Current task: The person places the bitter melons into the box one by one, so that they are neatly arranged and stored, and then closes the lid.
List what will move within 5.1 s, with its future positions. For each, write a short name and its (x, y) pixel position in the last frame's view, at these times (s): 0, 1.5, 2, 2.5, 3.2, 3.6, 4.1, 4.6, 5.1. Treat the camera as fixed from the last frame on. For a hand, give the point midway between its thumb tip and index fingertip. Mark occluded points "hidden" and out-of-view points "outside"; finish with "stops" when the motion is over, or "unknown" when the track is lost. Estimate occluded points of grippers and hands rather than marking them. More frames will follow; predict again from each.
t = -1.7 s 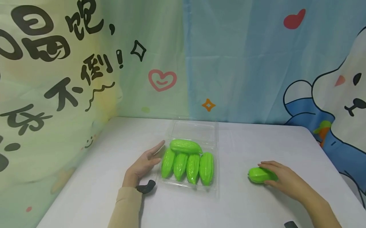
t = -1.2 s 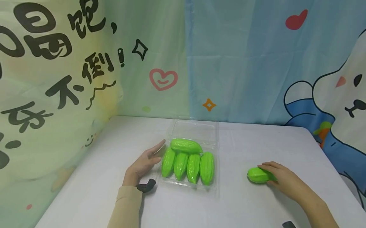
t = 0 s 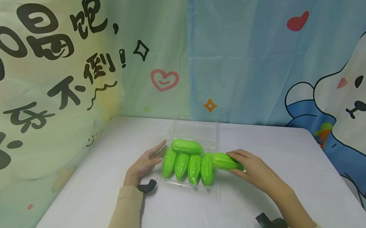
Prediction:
green bitter melon: (226, 162) (184, 157) stops
right hand: (231, 161) (188, 156) (188, 155) (188, 155) (192, 151) (225, 132) (226, 137) (221, 137) (221, 136)

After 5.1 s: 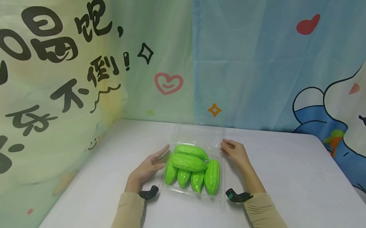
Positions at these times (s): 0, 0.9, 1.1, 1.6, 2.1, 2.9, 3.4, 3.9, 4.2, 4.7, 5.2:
right hand: (226, 141) (227, 136) (228, 135) (227, 135) (227, 140) (230, 141) (229, 152) (228, 155) (228, 156) (227, 164) (230, 169)

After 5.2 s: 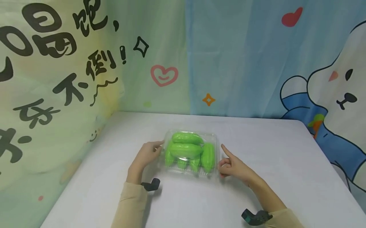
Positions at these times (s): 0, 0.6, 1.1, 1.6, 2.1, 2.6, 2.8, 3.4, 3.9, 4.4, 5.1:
clear plastic box with hinged lid: (190, 153) (193, 152) (194, 152) (196, 147) stops
left hand: (169, 144) (169, 151) (170, 156) (172, 154) stops
right hand: (223, 154) (225, 159) (226, 160) stops

